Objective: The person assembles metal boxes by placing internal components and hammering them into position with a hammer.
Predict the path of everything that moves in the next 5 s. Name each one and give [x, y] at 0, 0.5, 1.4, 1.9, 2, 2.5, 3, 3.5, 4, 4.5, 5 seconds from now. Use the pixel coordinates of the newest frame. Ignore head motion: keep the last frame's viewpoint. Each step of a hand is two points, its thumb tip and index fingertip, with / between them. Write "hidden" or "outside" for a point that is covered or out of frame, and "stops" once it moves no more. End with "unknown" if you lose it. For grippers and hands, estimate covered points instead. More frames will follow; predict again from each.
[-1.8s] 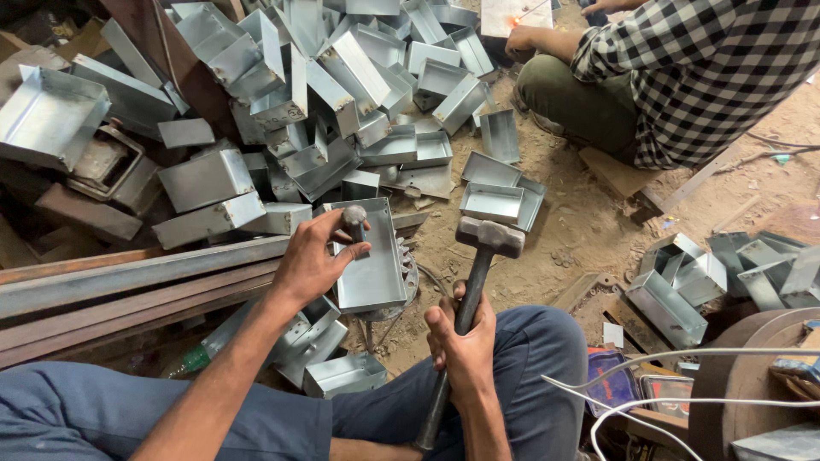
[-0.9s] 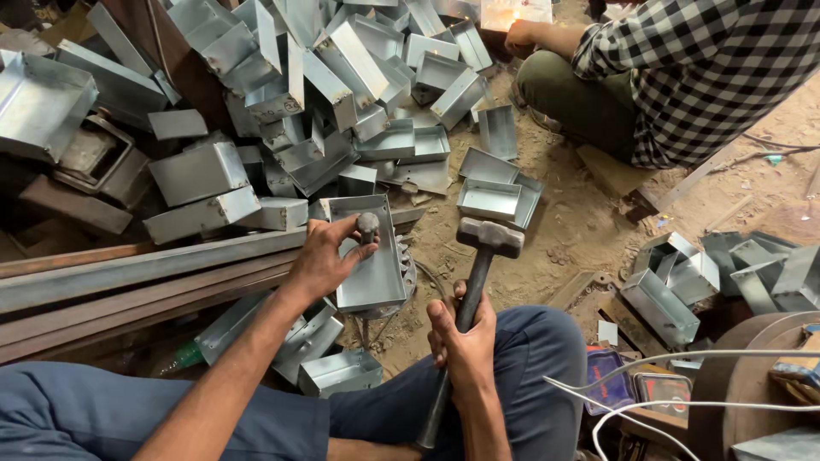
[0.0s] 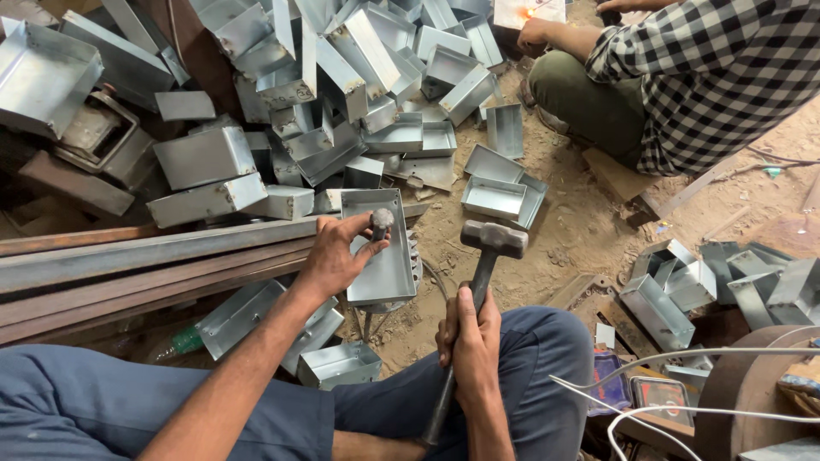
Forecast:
small sledgehammer with dark handle: [478, 291] [431, 282] [457, 275] [459, 301] [455, 303] [450, 303] [448, 304] [431, 301] [413, 311] stops
steel chisel: [379, 229] [380, 230] [385, 218] [368, 210] [373, 213] [377, 219] stops
left hand: [390, 246]/[385, 231] [389, 246]/[384, 224] [392, 238]/[387, 212] [382, 225]/[376, 209] [385, 229]/[380, 216] [387, 239]/[381, 215] [388, 240]/[384, 218] [388, 237]/[386, 226] [389, 234]/[386, 217] stops
right hand: [465, 286]/[459, 300] [416, 281]/[420, 299] [436, 278]/[448, 272] [454, 295]/[443, 310] [450, 293]/[440, 310] [444, 293]/[435, 311] [446, 293]/[435, 314] [431, 300]/[423, 320] [400, 307]/[409, 326] stops

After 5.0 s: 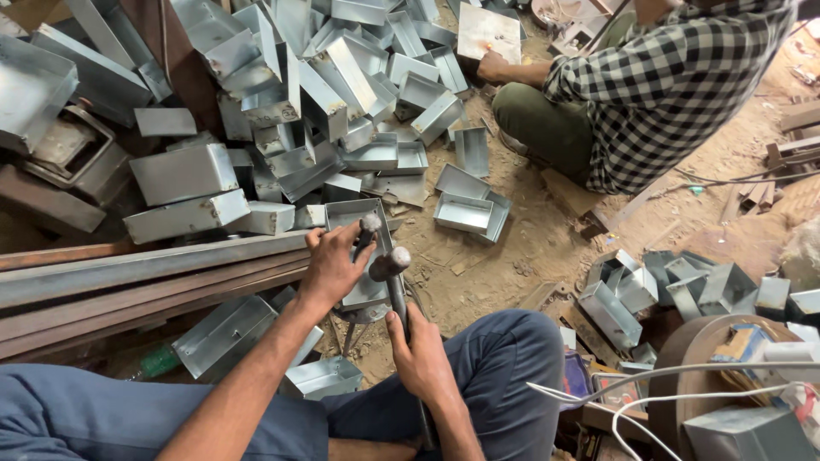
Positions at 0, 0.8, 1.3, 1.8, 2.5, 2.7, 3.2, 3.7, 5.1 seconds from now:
small sledgehammer with dark handle: [401, 318] [403, 319] [404, 319] [403, 320] [402, 315] [415, 297] [400, 277] [408, 305] [406, 269]
right hand: [390, 314]/[397, 327] [390, 313]/[395, 324] [392, 314]/[397, 328] [393, 314]/[398, 326] [390, 309]/[396, 325] [399, 300]/[405, 316] [388, 279]/[403, 291] [402, 300]/[403, 318] [395, 268]/[409, 283]

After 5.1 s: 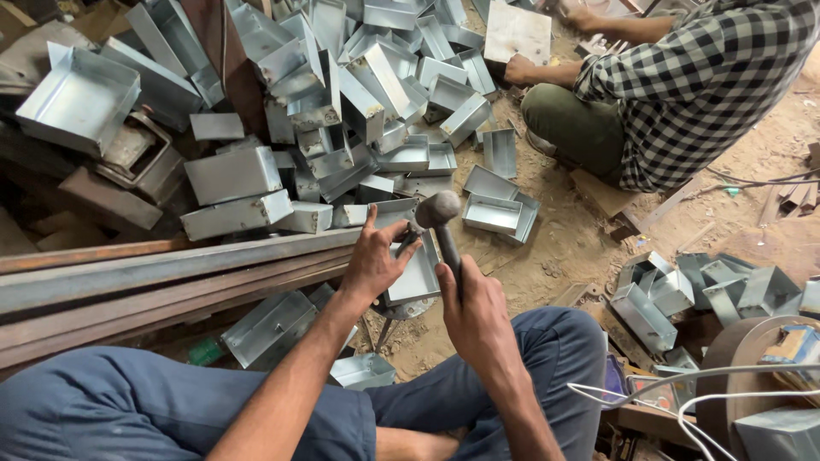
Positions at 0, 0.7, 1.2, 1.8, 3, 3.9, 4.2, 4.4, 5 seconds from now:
small sledgehammer with dark handle: [454, 266] [456, 279] [483, 315] [476, 318] [477, 246] [485, 309] stops
steel chisel: [411, 236] [402, 242] [397, 214] [404, 226] [338, 244] [382, 208] [399, 228] stops
open rectangular sheet-metal box: [406, 252] [406, 252] [406, 252] [406, 252] [389, 255] [398, 251] stops
left hand: [419, 243]/[414, 232] [420, 247]/[413, 228] [409, 224]/[402, 213] [415, 241]/[405, 219] [367, 255]/[348, 261] [403, 215]/[396, 215] [415, 239]/[414, 227] [417, 241]/[413, 228] [413, 241]/[407, 227]
right hand: [443, 265]/[456, 280] [446, 286]/[460, 289] [479, 310]/[466, 326] [474, 312]/[462, 332] [456, 221]/[457, 242] [493, 296]/[473, 310] [489, 295]/[470, 309] [494, 293]/[476, 306] [495, 292]/[475, 307]

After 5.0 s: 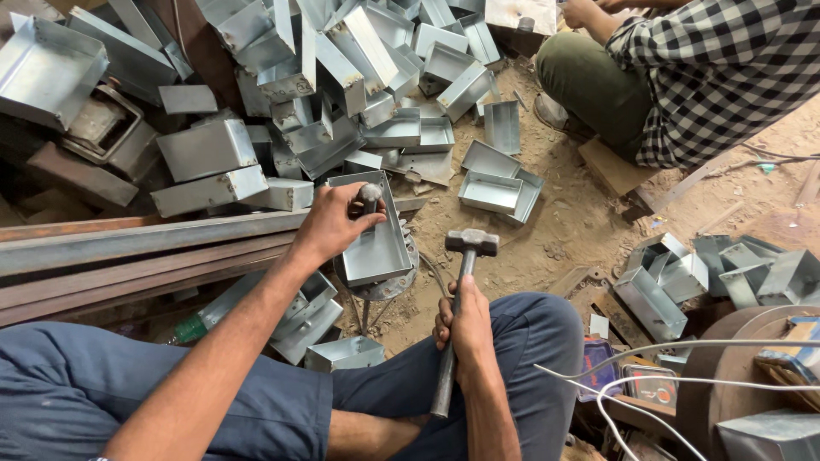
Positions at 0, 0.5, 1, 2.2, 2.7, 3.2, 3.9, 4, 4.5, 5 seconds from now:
small sledgehammer with dark handle: [461, 291] [461, 291] [463, 291] [433, 191] [438, 236] [460, 294] [449, 293] stops
right hand: [469, 275]/[449, 290] [468, 276]/[448, 290] [469, 276]/[449, 289] [426, 201]/[423, 223] [426, 248]/[435, 264] [461, 287]/[445, 299] [450, 286]/[435, 299] stops

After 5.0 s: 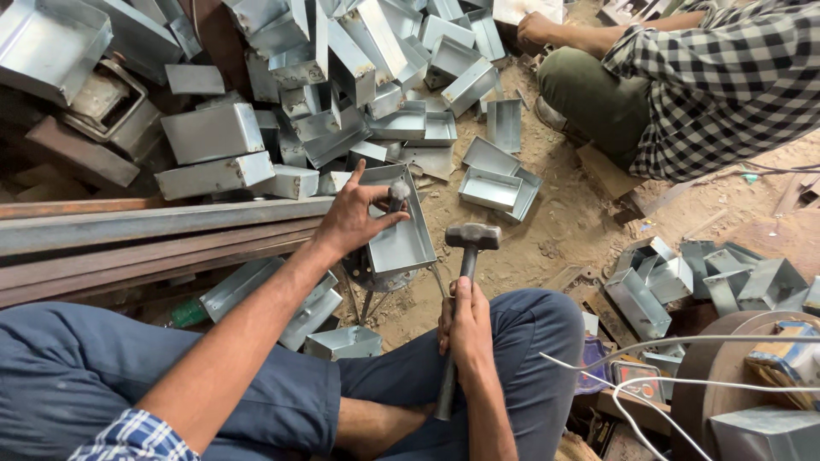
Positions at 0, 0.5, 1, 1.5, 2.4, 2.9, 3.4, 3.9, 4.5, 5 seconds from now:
small sledgehammer with dark handle: [464, 286] [434, 235] [439, 225] [563, 169] [469, 296] [458, 294] [434, 233] [416, 231] [486, 274] [483, 288]
steel chisel: [396, 201] [397, 204] [400, 201] [398, 187] [390, 191] [393, 197] [398, 202] [398, 204] [390, 173] [451, 300]
left hand: [408, 221]/[404, 203] [408, 216]/[401, 206] [409, 217]/[403, 201] [409, 205]/[400, 189] [408, 208]/[398, 195] [409, 210]/[404, 196] [410, 211]/[402, 205] [413, 212]/[406, 200] [410, 181]/[405, 184] [436, 311]/[436, 288]
right hand: [464, 279]/[447, 292] [427, 241]/[436, 253] [522, 256]/[530, 232] [539, 204]/[524, 237] [471, 291]/[452, 301] [457, 291]/[445, 308] [435, 241]/[440, 248] [432, 225]/[431, 232] [480, 274]/[465, 290] [446, 289]/[464, 292]

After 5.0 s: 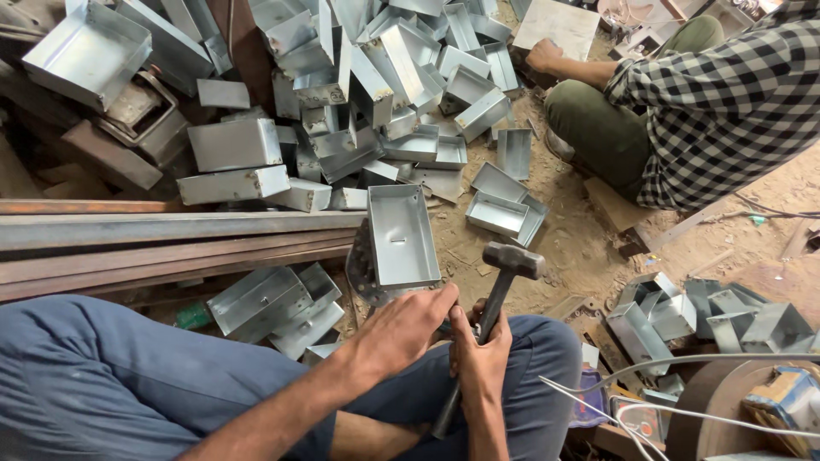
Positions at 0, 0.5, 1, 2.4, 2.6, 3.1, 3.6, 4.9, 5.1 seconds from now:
small sledgehammer with dark handle: [491, 310] [516, 319] [503, 318] [496, 316] [494, 314] [494, 311] stops
steel chisel: [459, 320] [459, 328] [458, 339] [450, 343] [449, 343] [446, 341] [444, 340] stops
open rectangular sheet-metal box: [402, 237] [400, 233] [400, 235] [358, 251] [356, 248] [357, 237] [346, 240] [291, 278] [297, 281]
left hand: [443, 329]/[444, 307] [436, 239]/[417, 229] [373, 229]/[381, 216] [337, 249]/[348, 236] [345, 253]/[351, 238] [297, 229]/[344, 223] [336, 252]/[339, 229] [307, 288]/[296, 249] [301, 303]/[293, 266]
right hand: [454, 309]/[471, 313] [493, 317]/[504, 310] [493, 319]/[494, 305] [485, 319]/[485, 304] [482, 319]/[482, 304] [482, 312]/[481, 302] [482, 310]/[480, 300] [472, 310]/[472, 302] [474, 309]/[473, 302]

